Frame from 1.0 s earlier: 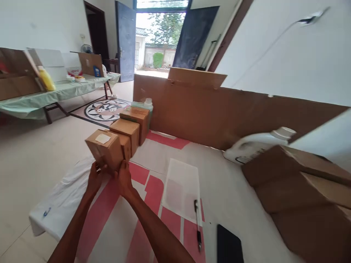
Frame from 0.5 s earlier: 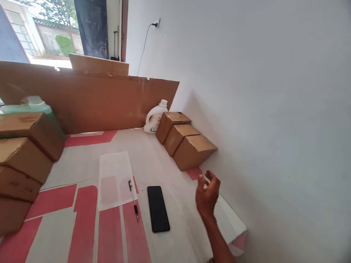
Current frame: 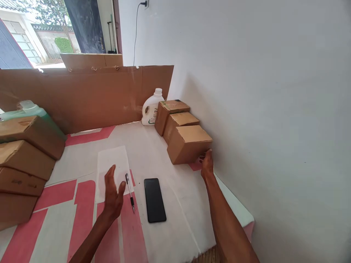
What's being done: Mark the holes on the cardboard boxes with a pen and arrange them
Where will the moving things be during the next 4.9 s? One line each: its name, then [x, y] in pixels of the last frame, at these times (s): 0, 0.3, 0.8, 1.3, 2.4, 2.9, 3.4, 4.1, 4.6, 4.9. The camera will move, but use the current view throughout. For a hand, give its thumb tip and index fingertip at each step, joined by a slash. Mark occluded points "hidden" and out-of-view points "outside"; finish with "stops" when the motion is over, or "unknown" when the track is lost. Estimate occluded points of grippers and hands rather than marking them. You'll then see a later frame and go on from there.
plain cardboard box with large blackened hole: [182, 147] [175, 151] [150, 151] [97, 196] [95, 203] [100, 206] [126, 239] outside [100, 255] [101, 248]
black and clear pen: [130, 193] [130, 193] [130, 193] [130, 193] [130, 193] [130, 193] [130, 193] [130, 193] [125, 190] [122, 189]
left hand: [123, 180]/[115, 167] [154, 151]/[146, 144] [123, 170]/[127, 158] [38, 252]/[63, 220] outside/[64, 231] outside/[53, 229] [70, 232]/[91, 205] [62, 223]/[67, 208] [67, 219]/[73, 205] [68, 241]/[67, 201]

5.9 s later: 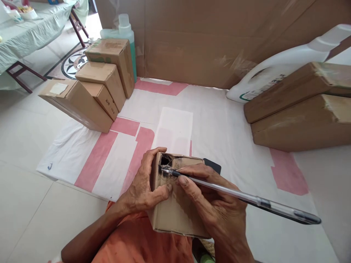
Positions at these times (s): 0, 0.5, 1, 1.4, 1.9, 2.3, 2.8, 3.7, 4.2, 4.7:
plain cardboard box with large blackened hole: [177, 197] [180, 197] [180, 195] [184, 198] [183, 198] [182, 198] [155, 174] [177, 196] [173, 179] [169, 168]
black and clear pen: [241, 196] hidden [237, 141] [208, 153] [215, 170] stops
black smartphone: [213, 166] [213, 166] [213, 166] [213, 166] [226, 183] [283, 204] hidden [223, 186] [216, 183] [217, 184]
left hand: [174, 187]/[167, 150] [173, 188]/[166, 151] [169, 183]/[162, 150] [170, 181]/[163, 149] [169, 180]/[163, 149] [168, 182]/[162, 150] [168, 178]/[161, 151] [164, 181]/[159, 149] unknown
right hand: [180, 176]/[177, 175] [191, 174]/[190, 182] [203, 147]/[205, 149] [186, 170]/[186, 167] [202, 182]/[215, 185] [232, 183]/[219, 174] [213, 178]/[159, 194] [229, 178]/[235, 196] [224, 183]/[224, 185] [171, 188]/[169, 172]

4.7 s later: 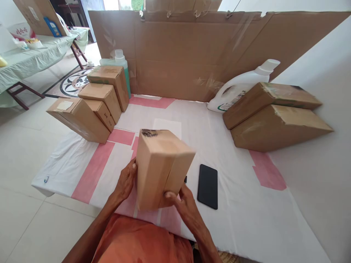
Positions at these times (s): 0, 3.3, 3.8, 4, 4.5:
plain cardboard box with large blackened hole: [162, 169] [69, 140] stops
plain cardboard box with small corner hole: [277, 128] [284, 122] [163, 137] [150, 142] [163, 147]
right hand: [165, 187]/[163, 175] [289, 141]/[267, 131] [172, 164]/[173, 149] [164, 168]/[168, 153] [180, 164]/[173, 157]

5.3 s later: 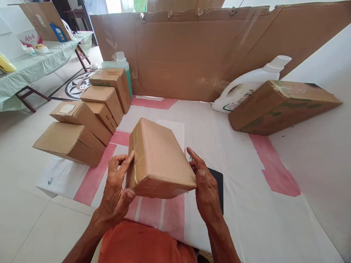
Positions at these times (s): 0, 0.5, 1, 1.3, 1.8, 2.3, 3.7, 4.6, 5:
plain cardboard box with small corner hole: [160, 161] [159, 173] [162, 164] [155, 194] [151, 207] [149, 204] stops
black and clear pen: [194, 167] [194, 167] [194, 167] [194, 167] [194, 167] [194, 167] [216, 176] [193, 175] [216, 167]
left hand: [131, 192]/[135, 151] [158, 188]/[153, 160] [152, 152]/[146, 149] [143, 168]/[139, 165] [167, 165]/[162, 165] [166, 164]/[161, 166] [168, 188]/[164, 164] stops
right hand: [199, 166]/[186, 150] [194, 157]/[170, 163] [186, 165]/[176, 148] [176, 170]/[169, 161] unknown

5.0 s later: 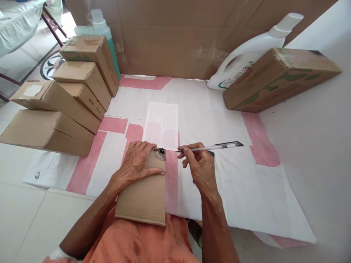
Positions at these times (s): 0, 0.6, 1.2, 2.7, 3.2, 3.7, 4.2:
plain cardboard box with small corner hole: [143, 188] [142, 186] [141, 187] [141, 186] [142, 186] [141, 184] [128, 162]
black and clear pen: [211, 148] [181, 153] stops
black smartphone: [211, 156] [211, 156] [204, 169] [200, 170] [202, 174] stops
left hand: [163, 173]/[157, 148] [162, 170]/[158, 148] [162, 171]/[158, 149] [162, 170]/[157, 149] [159, 164]/[157, 144] [120, 167]/[119, 157] [74, 177]/[110, 171]
right hand: [184, 147]/[182, 151] [182, 161]/[187, 165] [197, 166]/[194, 165] [218, 162]/[194, 171] [221, 171]/[211, 185] [177, 189]/[180, 168] [143, 183]/[145, 156]

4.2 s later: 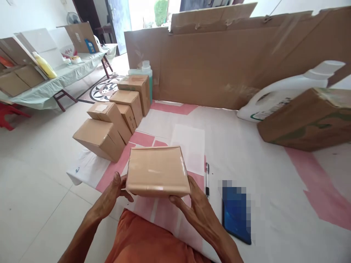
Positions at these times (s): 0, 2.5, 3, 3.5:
plain cardboard box with small corner hole: [157, 172] hidden [97, 161] [97, 161]
cardboard box with green print: [307, 119] outside [207, 134] [194, 146]
right hand: [170, 195]/[174, 170] outside/[322, 124] [204, 179]/[211, 164] [204, 166]/[201, 154]

